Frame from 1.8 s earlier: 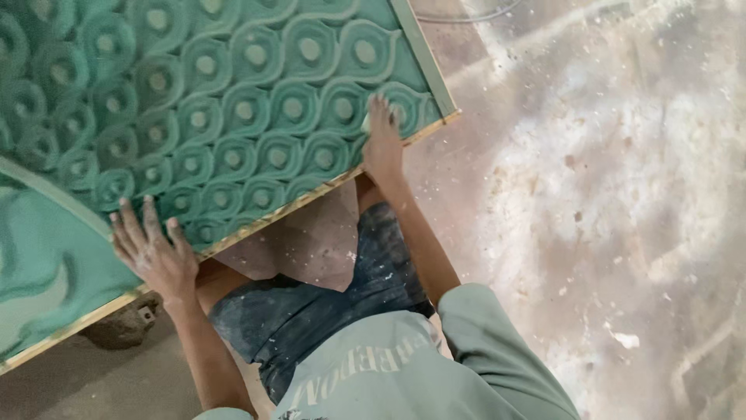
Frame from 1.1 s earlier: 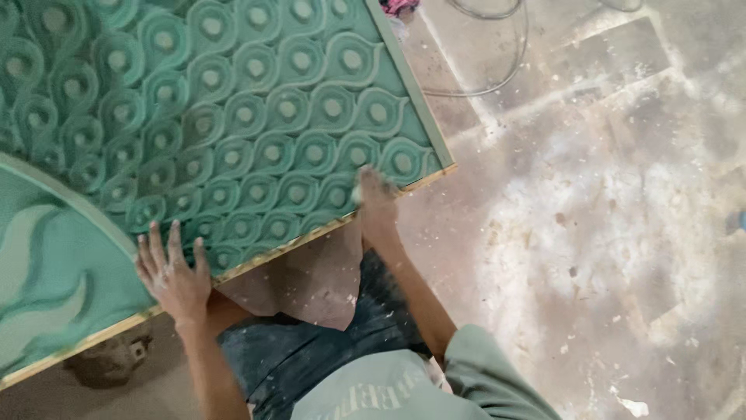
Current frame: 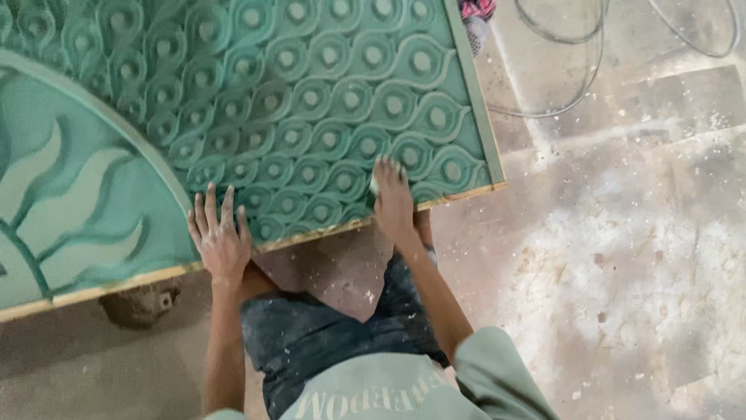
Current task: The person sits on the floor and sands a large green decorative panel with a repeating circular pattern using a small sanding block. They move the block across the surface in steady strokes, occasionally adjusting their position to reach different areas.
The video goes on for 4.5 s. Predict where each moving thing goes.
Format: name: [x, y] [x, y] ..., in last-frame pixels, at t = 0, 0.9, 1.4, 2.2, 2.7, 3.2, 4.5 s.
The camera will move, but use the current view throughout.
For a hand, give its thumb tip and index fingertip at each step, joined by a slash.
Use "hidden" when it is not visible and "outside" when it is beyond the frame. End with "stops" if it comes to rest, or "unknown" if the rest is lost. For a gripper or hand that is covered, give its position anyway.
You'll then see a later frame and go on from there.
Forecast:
small pale sanding block: [379, 180] [371, 172] [420, 142] [390, 149] [406, 149] [444, 131] [429, 104]
right hand: [378, 199]/[375, 165] [388, 167]/[383, 138] [413, 160]/[422, 131] [390, 164]/[395, 137] [412, 160]/[424, 130] [434, 154]/[447, 127] [433, 117]/[439, 88]

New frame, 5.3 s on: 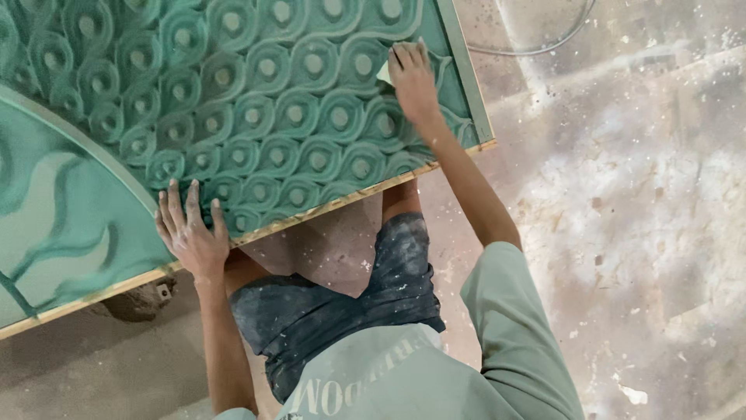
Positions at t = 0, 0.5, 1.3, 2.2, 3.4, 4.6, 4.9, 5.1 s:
small pale sanding block: [388, 71] [394, 67] [396, 65] [395, 79] [389, 80] [427, 77] [430, 69] [428, 77]
right hand: [398, 62]/[395, 45] [407, 67]/[400, 50] [407, 65]/[400, 56] [405, 61]/[398, 52] [406, 56]/[396, 52] [427, 97]/[439, 65] [426, 93]/[439, 66] [421, 92]/[440, 60]

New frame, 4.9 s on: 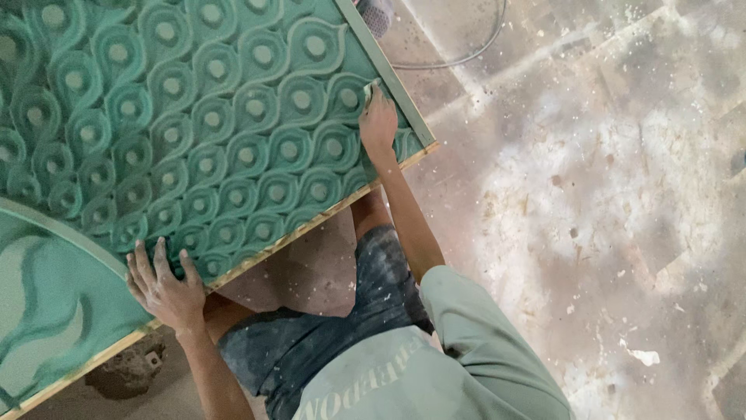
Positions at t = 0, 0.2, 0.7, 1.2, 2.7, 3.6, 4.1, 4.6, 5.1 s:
small pale sanding block: [369, 92] [368, 99] [367, 86] [367, 104] [395, 125] [386, 125] [381, 125] [374, 171] [385, 164]
right hand: [371, 114]/[377, 88] [366, 114]/[375, 82] [369, 108]/[378, 80] [365, 114]/[372, 92] [394, 131]/[386, 119] [393, 129]/[381, 116] [391, 135]/[380, 118] [376, 178]/[370, 152] [383, 169]/[392, 149]

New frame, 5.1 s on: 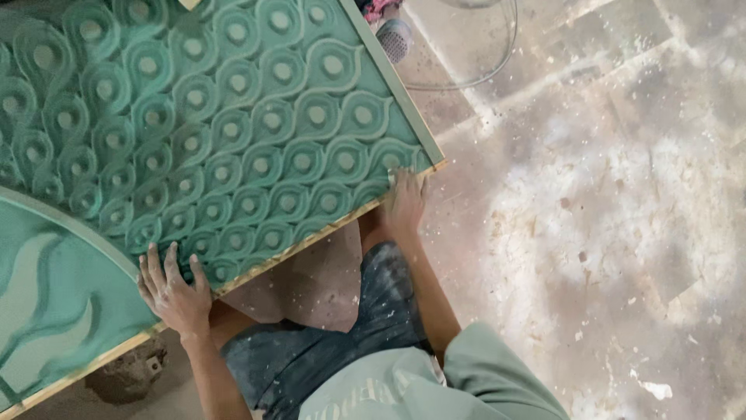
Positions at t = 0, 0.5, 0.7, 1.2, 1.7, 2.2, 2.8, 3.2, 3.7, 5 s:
small pale sanding block: [394, 180] [388, 160] [332, 206] [317, 210] [343, 191] [305, 199] [353, 179] [379, 170] [288, 145] [287, 143]
left hand: [190, 254]/[173, 247] [193, 254]/[175, 244] [194, 254]/[175, 244] [196, 254]/[177, 243] [198, 252]/[179, 240] [198, 251]/[180, 240] [193, 252]/[179, 241] [192, 252]/[179, 241] [151, 235]/[107, 221] [136, 241]/[106, 229]
right hand: [392, 184]/[401, 165] [378, 184]/[384, 156] [330, 218]/[329, 192] [317, 231]/[312, 208] [333, 215]/[333, 186] [311, 218]/[306, 190] [341, 208]/[349, 176] [370, 190]/[373, 164] [305, 145]/[294, 136] [295, 143]/[286, 140]

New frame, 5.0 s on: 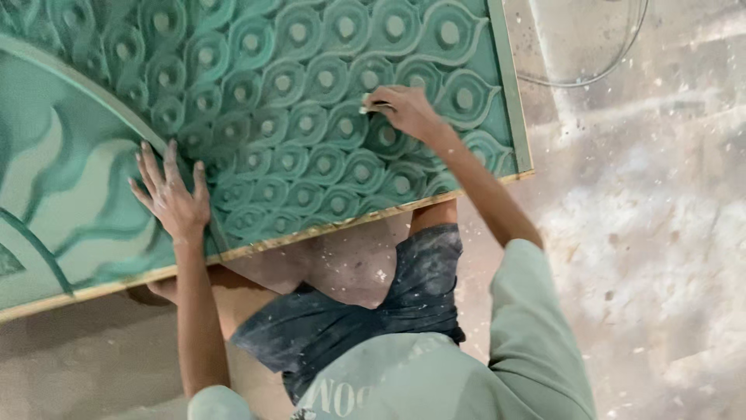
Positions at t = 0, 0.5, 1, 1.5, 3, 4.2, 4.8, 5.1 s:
small pale sanding block: [367, 104] [322, 127] [351, 141] [340, 143] [364, 123] [370, 116] [355, 132] [358, 133]
right hand: [375, 106]/[368, 100] [351, 129]/[333, 128] [362, 159]/[341, 144] [355, 149]/[340, 146] [365, 142]/[361, 130] [378, 144]/[361, 123] [373, 149]/[352, 130] [367, 144]/[353, 126]

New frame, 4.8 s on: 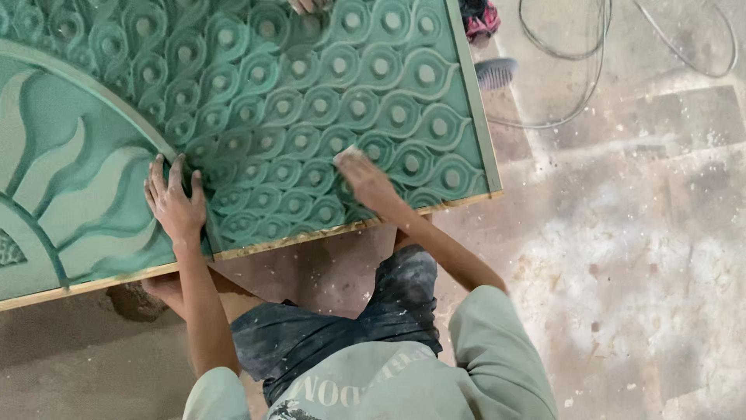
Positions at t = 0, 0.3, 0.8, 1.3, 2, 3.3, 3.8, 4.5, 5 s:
small pale sanding block: [346, 157] [349, 158] [355, 154] [362, 139] [358, 133] [344, 126] [327, 128] [344, 129] [331, 134]
right hand: [363, 173]/[343, 155] [357, 168]/[345, 151] [361, 172]/[349, 150] [363, 167]/[352, 138] [363, 161]/[350, 132] [375, 120]/[336, 135] [354, 125]/[319, 141] [362, 128]/[328, 145] [356, 133]/[324, 145]

